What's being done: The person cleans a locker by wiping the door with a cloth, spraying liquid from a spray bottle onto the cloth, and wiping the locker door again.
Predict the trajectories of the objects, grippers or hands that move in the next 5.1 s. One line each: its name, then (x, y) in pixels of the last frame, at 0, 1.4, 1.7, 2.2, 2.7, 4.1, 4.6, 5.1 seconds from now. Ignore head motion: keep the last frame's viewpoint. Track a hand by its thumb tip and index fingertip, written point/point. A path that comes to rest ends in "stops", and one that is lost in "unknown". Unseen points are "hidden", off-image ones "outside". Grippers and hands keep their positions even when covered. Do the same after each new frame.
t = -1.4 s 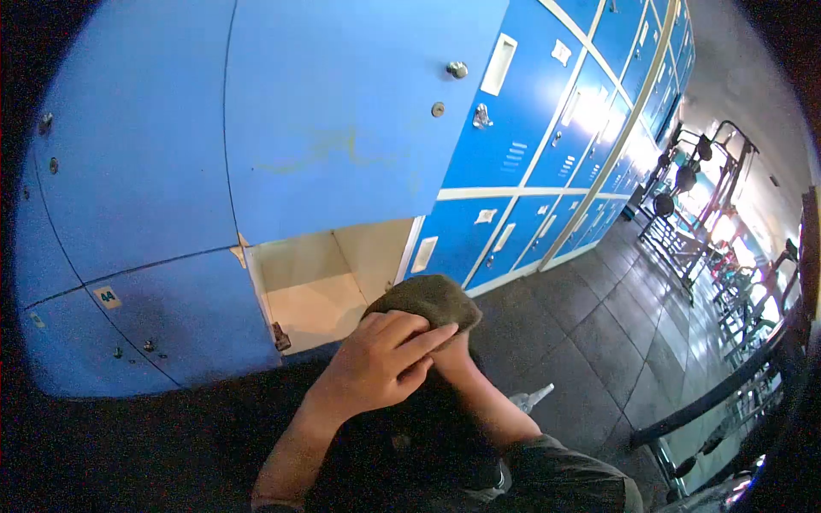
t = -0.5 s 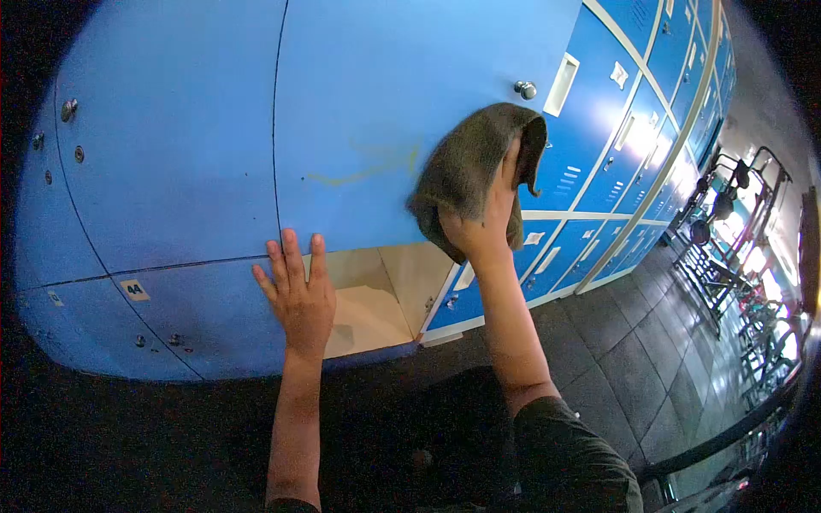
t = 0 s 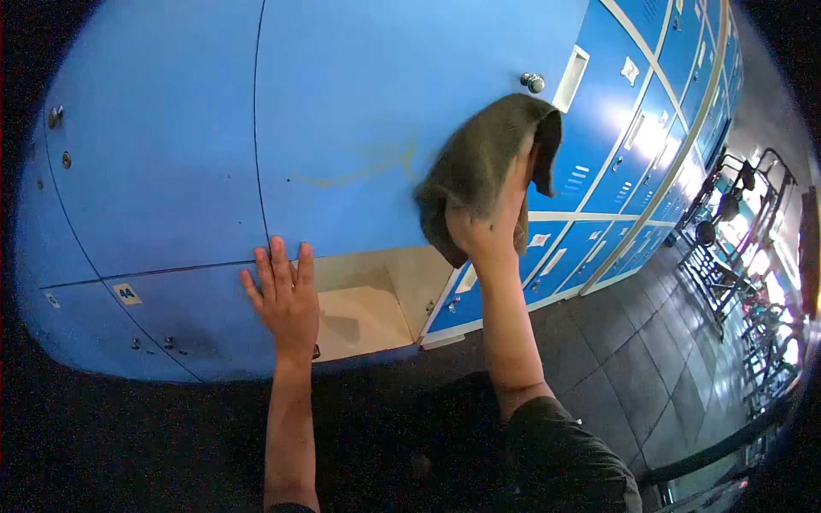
dark olive cloth: (485, 164) (494, 172) (483, 171) (476, 182) (472, 180) (480, 167) (478, 159) (475, 169)
right hand: (444, 182)/(487, 125) (469, 182)/(510, 132) (454, 185)/(474, 149) (430, 207)/(489, 144) (443, 200)/(489, 145) (455, 180)/(493, 126) (446, 182)/(501, 122) (442, 184)/(493, 123)

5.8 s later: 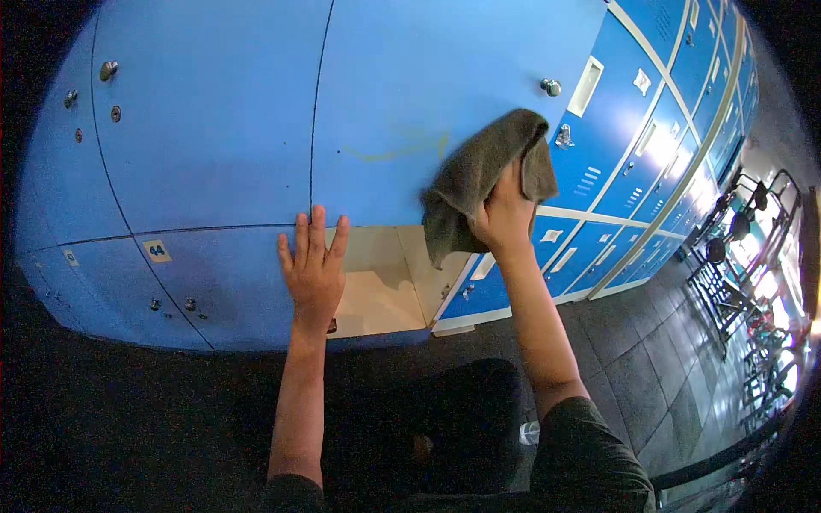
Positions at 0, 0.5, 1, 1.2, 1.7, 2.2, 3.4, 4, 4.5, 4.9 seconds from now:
dark olive cloth: (485, 173) (481, 163) (496, 150) (483, 174) (487, 176) (488, 169) (482, 178) (479, 184) (482, 175) (507, 161)
left hand: (325, 248)/(342, 217) (326, 248)/(340, 218) (478, 373)/(478, 370) (518, 400)/(528, 402) (492, 390)/(515, 400) (499, 397)/(522, 398) (502, 408)/(519, 411) (497, 401)/(505, 411) (504, 403)/(522, 407) (504, 395)/(521, 405)
right hand: (471, 185)/(495, 142) (447, 174)/(483, 127) (475, 150)/(507, 114) (449, 184)/(499, 139) (446, 200)/(504, 143) (463, 176)/(486, 137) (469, 178)/(494, 144) (468, 187)/(495, 151) (451, 189)/(485, 143) (491, 151)/(525, 123)

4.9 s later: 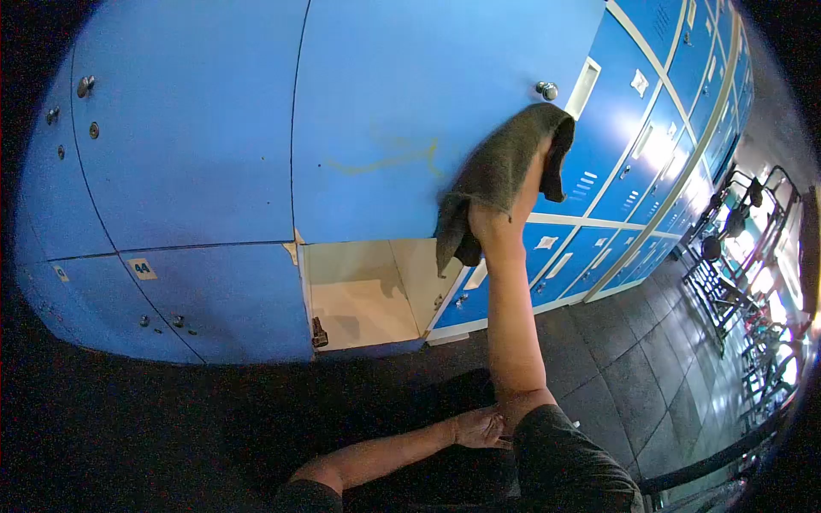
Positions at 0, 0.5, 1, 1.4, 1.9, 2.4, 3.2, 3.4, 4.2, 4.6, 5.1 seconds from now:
dark olive cloth: (500, 171) (498, 186) (479, 198) (479, 179) (490, 169) (491, 181) (483, 174) (479, 200) (505, 190) (483, 197) (468, 204)
left hand: (500, 406)/(518, 415) (497, 426)/(524, 429) (498, 414)/(516, 420) (497, 408)/(505, 414) (496, 415)/(515, 419) (494, 410)/(514, 420) (496, 406)/(511, 413) (502, 411)/(519, 418) (498, 407)/(512, 419) (497, 410)/(511, 420) (503, 415)/(511, 412)
right hand: (483, 159)/(520, 129) (468, 187)/(507, 149) (448, 208)/(489, 162) (451, 184)/(494, 142) (457, 169)/(519, 125) (465, 176)/(509, 139) (462, 172)/(512, 127) (461, 213)/(511, 161) (477, 190)/(508, 160) (468, 192)/(506, 160) (443, 204)/(481, 164)

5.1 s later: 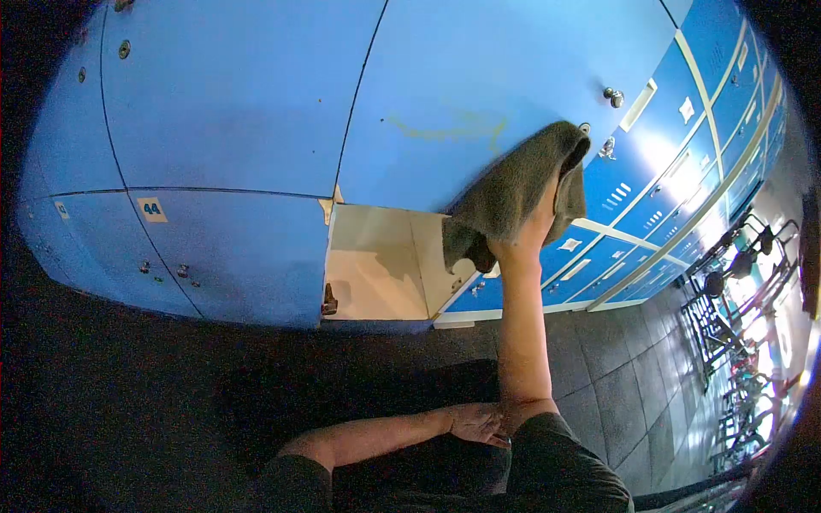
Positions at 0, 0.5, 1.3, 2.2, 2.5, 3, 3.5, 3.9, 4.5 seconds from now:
dark olive cloth: (517, 191) (534, 176) (534, 195) (530, 186) (552, 186) (526, 179) (501, 178) (550, 184) (552, 178)
left hand: (500, 409)/(509, 408) (495, 403)/(509, 416) (499, 413)/(518, 422) (505, 411)/(510, 423) (508, 288)/(518, 263) (542, 198)/(564, 169) (502, 193)/(528, 157) (559, 201)/(573, 177) (565, 197)/(582, 179)
right hand: (491, 186)/(537, 154) (513, 162)/(563, 138) (524, 182)/(559, 156) (496, 191)/(559, 154) (526, 219)/(577, 162) (382, 372)/(382, 357) (357, 393)/(356, 377) (350, 392)/(352, 376) (352, 391)/(349, 374)

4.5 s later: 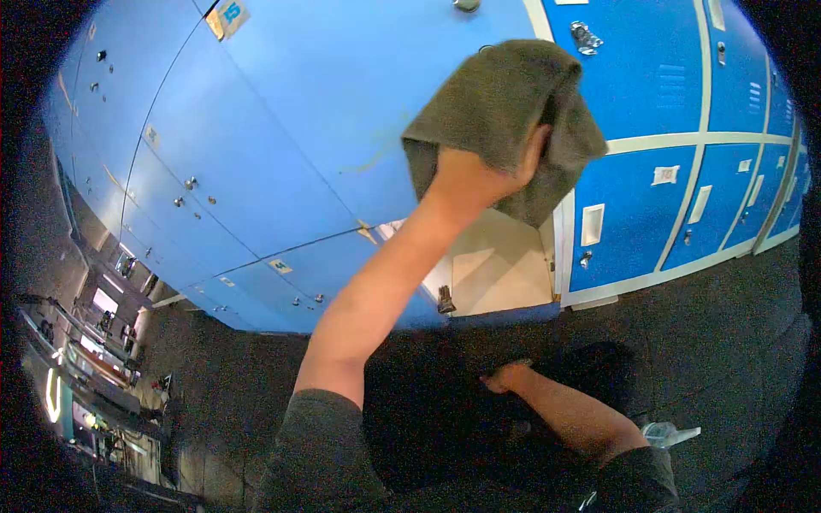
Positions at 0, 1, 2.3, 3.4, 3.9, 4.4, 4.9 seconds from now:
dark olive cloth: (503, 123) (474, 123) (475, 124) (484, 164) (504, 133) (468, 134) (477, 153)
left hand: (543, 131)/(542, 99) (510, 134)/(504, 91) (507, 136)/(486, 79) (510, 174)/(509, 144) (538, 145)/(530, 109) (499, 139)/(492, 94) (503, 156)/(497, 119)

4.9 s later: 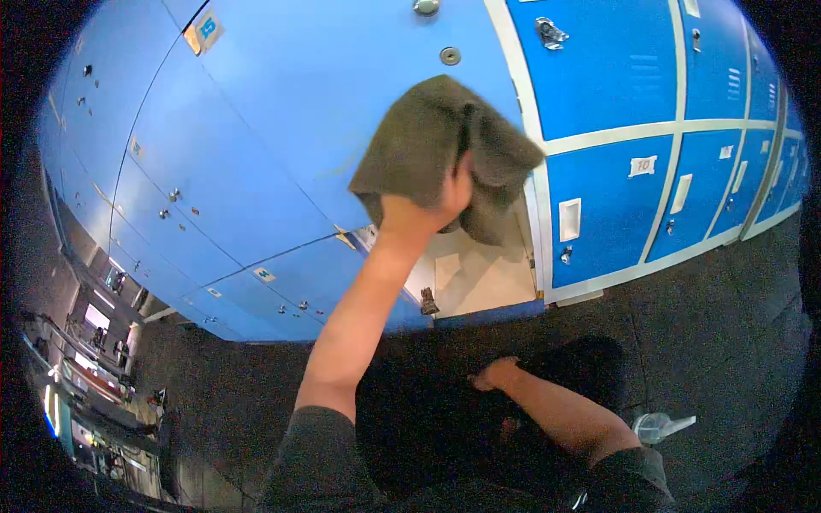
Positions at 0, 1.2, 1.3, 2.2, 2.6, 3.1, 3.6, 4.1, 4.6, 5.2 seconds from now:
dark olive cloth: (444, 154) (464, 133) (463, 161) (453, 182) (471, 113) (456, 126) (451, 178) (465, 129) (454, 121) (450, 134)
left hand: (470, 155)/(462, 119) (494, 131)/(484, 97) (489, 170)/(481, 132) (477, 186)/(465, 153) (503, 108)/(488, 77) (488, 122)/(473, 82) (481, 183)/(474, 148) (501, 128)/(489, 95) (487, 120)/(471, 81) (476, 129)/(464, 97)

